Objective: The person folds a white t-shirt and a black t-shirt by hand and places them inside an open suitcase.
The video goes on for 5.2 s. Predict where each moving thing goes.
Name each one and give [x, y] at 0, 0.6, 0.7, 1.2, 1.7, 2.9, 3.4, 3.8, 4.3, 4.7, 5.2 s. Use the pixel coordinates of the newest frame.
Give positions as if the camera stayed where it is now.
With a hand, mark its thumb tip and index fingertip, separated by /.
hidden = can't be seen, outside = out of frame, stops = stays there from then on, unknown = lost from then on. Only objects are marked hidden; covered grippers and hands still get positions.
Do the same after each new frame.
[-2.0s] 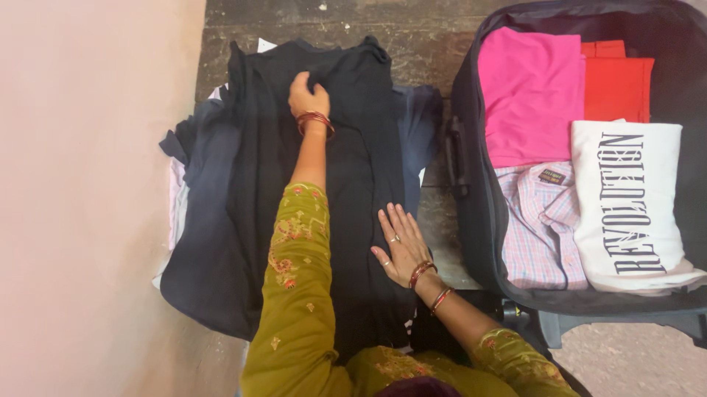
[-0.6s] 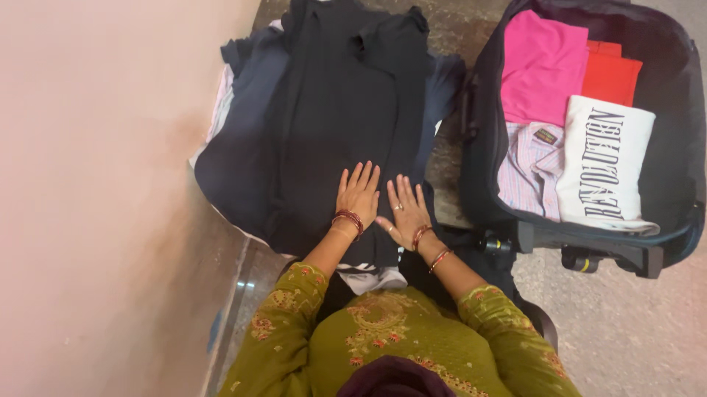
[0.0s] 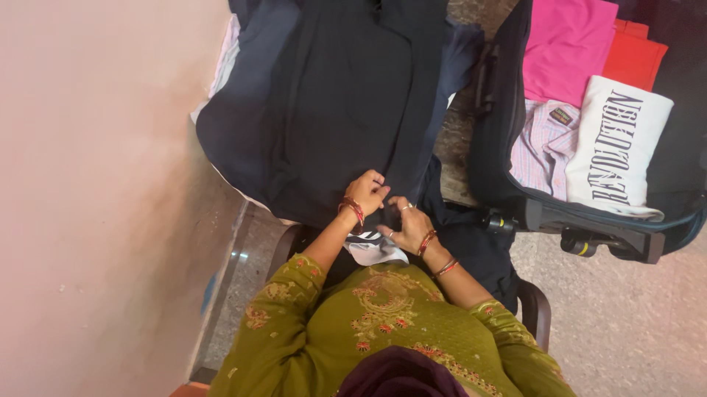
black t-shirt: [353, 94] [352, 98] [355, 96] [358, 93] [350, 98] [370, 95] [382, 100] [383, 99] [376, 96] [377, 85] [370, 76]
left hand: [389, 186]/[382, 180] [381, 161]/[367, 131] [381, 163]/[367, 130] [358, 142]/[335, 118] [277, 134]/[263, 130] [349, 138]/[332, 131] [372, 83]/[352, 82] [402, 0]/[387, 20] [375, 13]/[353, 11] [456, 0]/outside outside
right hand: [380, 228]/[392, 200] [394, 183]/[394, 172] [398, 158]/[412, 130] [377, 145]/[391, 113] [380, 148]/[390, 118] [380, 147]/[391, 117] [394, 101]/[416, 72] [397, 99]/[416, 71] [398, 97]/[417, 70] [404, 100]/[419, 70] [408, 105]/[421, 74]

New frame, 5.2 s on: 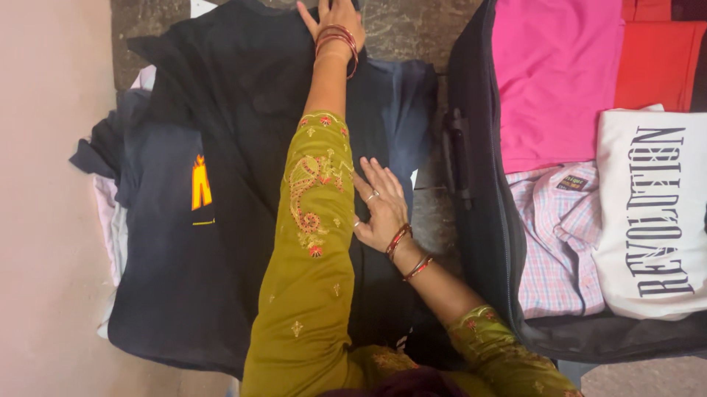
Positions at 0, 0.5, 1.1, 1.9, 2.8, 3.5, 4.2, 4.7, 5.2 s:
black t-shirt: [293, 176] [311, 190] [314, 198] [312, 203] [309, 197] [315, 198] [317, 202] [317, 196] [323, 199]
left hand: [357, 16]/outside [310, 59]/[285, 63] [290, 93]/[269, 92] [351, 109]/[349, 98] [355, 74]/[360, 51] [376, 103]/[340, 53] [242, 120]/[196, 115] [195, 60]/[180, 56] [308, 103]/[285, 75]

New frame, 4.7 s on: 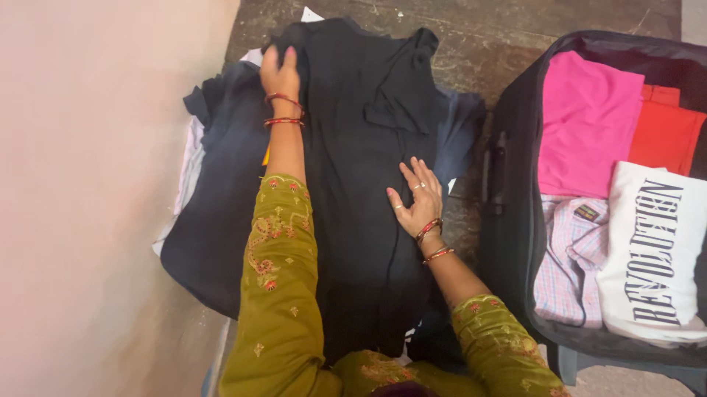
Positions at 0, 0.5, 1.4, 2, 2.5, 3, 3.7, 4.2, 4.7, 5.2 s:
black t-shirt: [362, 182] [369, 183] [367, 197] [361, 203] [355, 206] [351, 200] [362, 193] [367, 180] [364, 173] [357, 175]
left hand: [290, 49]/[277, 44] [377, 100]/[362, 75] [339, 233]/[328, 216] [328, 242]/[327, 226] [333, 302]/[323, 253] [339, 282]/[326, 269] [346, 212]/[316, 182] [360, 220]/[317, 182] stops
right hand: [389, 190]/[403, 164] [391, 188]/[405, 162] [393, 190]/[407, 165] [391, 217]/[404, 185] [372, 291]/[390, 247] [368, 310]/[380, 259] [387, 196]/[403, 167] [369, 79]/[400, 43] [366, 74]/[373, 59] [311, 91]/[309, 63]

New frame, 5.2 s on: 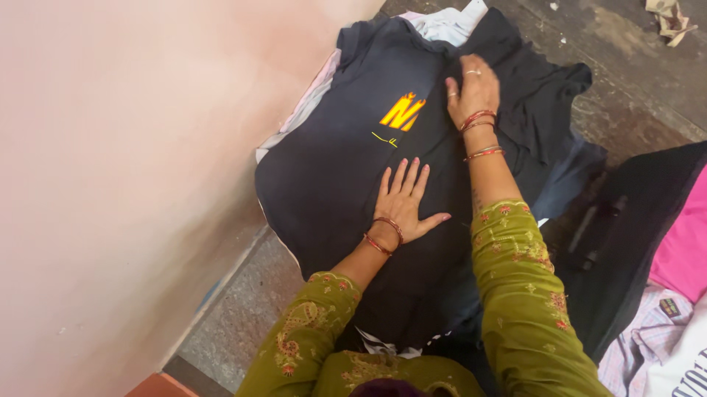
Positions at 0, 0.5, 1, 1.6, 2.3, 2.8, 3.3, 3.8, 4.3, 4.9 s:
black t-shirt: [458, 176] [462, 179] [460, 180] [458, 185] [457, 195] [454, 207] [447, 208] [447, 195] [448, 204] [453, 212]
left hand: [448, 216]/[424, 163] [447, 216]/[423, 162] [448, 217]/[424, 164] [447, 217]/[422, 166] [448, 221]/[424, 162] [414, 308]/[398, 234] [366, 271]/[354, 242] [364, 259]/[344, 237] [368, 276]/[367, 251] [366, 298]/[355, 241]
right hand: [450, 81]/[465, 56] [448, 89]/[466, 75] [472, 118]/[503, 100] [526, 158]/[531, 142] [438, 254]/[468, 228] [410, 319]/[448, 286] [392, 363]/[421, 320] [440, 315]/[451, 304] [421, 345]/[424, 329] [436, 347]/[463, 317]

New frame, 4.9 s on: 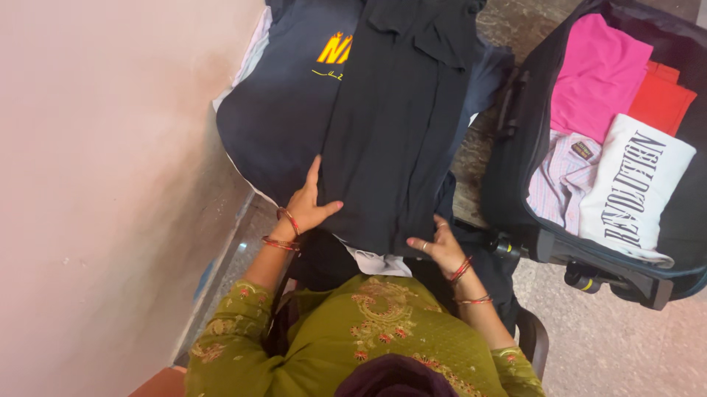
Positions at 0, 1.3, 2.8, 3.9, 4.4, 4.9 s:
black t-shirt: [395, 116] [401, 85] [405, 75] [404, 79] [404, 75] [402, 101]
left hand: [340, 203]/[320, 159] [391, 145]/[358, 104] [384, 149]/[363, 110] [351, 160]/[359, 131] [335, 155]/[353, 129] [334, 182]/[348, 167]

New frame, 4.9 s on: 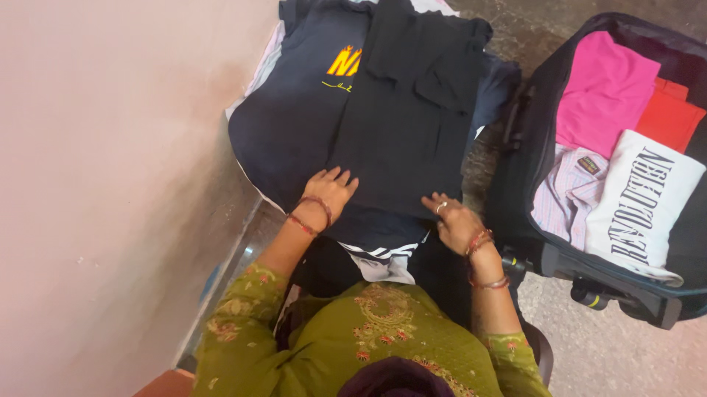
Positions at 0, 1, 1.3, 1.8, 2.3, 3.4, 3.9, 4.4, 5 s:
black t-shirt: [409, 116] [409, 101] [409, 99] [407, 99] [408, 98] [411, 93] [405, 96] [406, 99] [399, 156]
left hand: [340, 194]/[355, 180] [395, 154]/[390, 121] [396, 160]/[386, 112] [384, 145]/[374, 115] [381, 142]/[375, 116] [390, 147]/[380, 117] [390, 154]/[376, 118] [355, 163]/[360, 135] [340, 216]/[352, 206]
right hand: [445, 224]/[425, 198] [407, 158]/[423, 130] [401, 165]/[425, 133] [400, 163]/[423, 132] [404, 163]/[424, 133] [429, 132]/[446, 108] [396, 183]/[418, 142] [419, 190]/[428, 157] [447, 230]/[433, 217]

